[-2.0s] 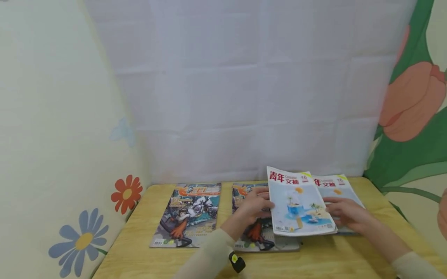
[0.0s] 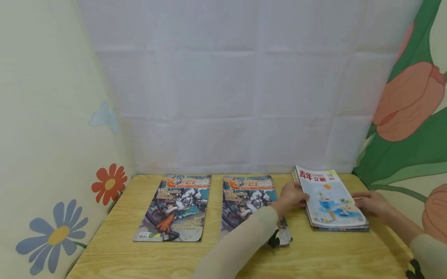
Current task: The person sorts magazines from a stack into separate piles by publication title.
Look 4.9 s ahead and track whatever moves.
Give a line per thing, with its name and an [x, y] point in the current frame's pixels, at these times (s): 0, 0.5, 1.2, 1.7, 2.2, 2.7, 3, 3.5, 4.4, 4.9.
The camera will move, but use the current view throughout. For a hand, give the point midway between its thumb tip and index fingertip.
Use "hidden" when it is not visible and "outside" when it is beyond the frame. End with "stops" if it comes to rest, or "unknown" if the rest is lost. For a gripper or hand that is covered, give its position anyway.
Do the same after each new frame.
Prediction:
comic magazine with orange title: [252, 206] [252, 206] [252, 206] [252, 206] [252, 206] [253, 212] [253, 211] [252, 211] [240, 209] [211, 212]
left hand: [291, 192] [281, 187] [252, 192] [227, 201] [206, 207] [210, 211] [211, 213] [211, 213] [198, 207] [170, 210]
right hand: [337, 198] [335, 190] [290, 187] [272, 195] [267, 208] [266, 214] [267, 213] [268, 211] [257, 206] [228, 210]

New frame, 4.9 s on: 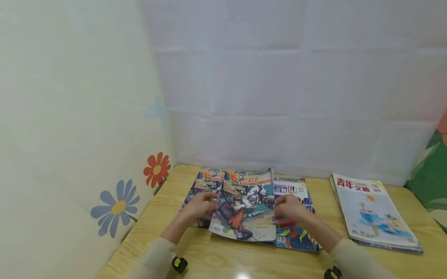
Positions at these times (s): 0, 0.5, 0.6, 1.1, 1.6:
comic magazine with orange title: [246, 205] [222, 200] [218, 199] [212, 198] [213, 199]
left hand: [205, 199] [183, 196] [181, 195] [174, 195] [172, 194]
right hand: [259, 207] [235, 205] [232, 204] [224, 204] [226, 201]

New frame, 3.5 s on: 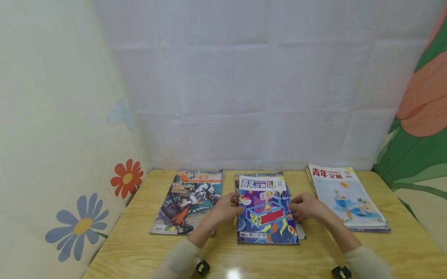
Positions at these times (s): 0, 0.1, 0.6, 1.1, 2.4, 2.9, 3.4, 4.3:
purple illustrated magazine: [266, 208] [266, 209] [268, 208] [268, 202] [328, 191] [344, 193] [347, 195] [348, 196]
left hand: [228, 200] [227, 200] [230, 199] [231, 192] [283, 183] [301, 187] [305, 189] [298, 188]
right hand: [275, 204] [275, 205] [275, 205] [275, 202] [338, 199] [355, 198] [361, 199] [341, 188]

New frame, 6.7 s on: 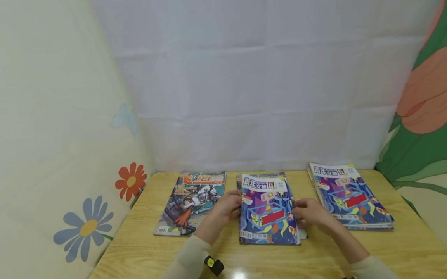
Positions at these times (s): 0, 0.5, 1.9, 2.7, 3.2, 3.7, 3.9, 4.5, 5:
purple illustrated magazine: [268, 208] [270, 206] [305, 178] [345, 187] [347, 190] [347, 192] stops
left hand: [229, 197] [235, 199] [265, 177] [305, 184] [309, 188] [305, 185] [296, 185] [252, 190] [228, 199]
right hand: [278, 207] [279, 206] [319, 189] [358, 197] [359, 197] [368, 195] [366, 188] [310, 188] [286, 206]

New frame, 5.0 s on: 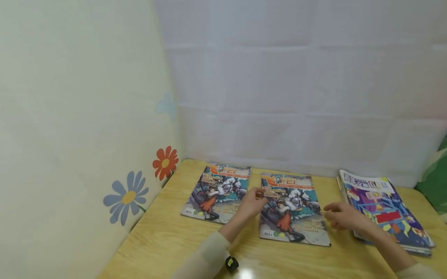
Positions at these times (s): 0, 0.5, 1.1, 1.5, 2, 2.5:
comic magazine with orange title: [292, 208] [292, 208] [294, 207] [295, 204] [292, 189] [259, 188]
left hand: [251, 194] [249, 195] [253, 203] [257, 194] [251, 181] [218, 182]
right hand: [309, 209] [307, 211] [310, 210] [310, 210] [295, 207] [271, 202]

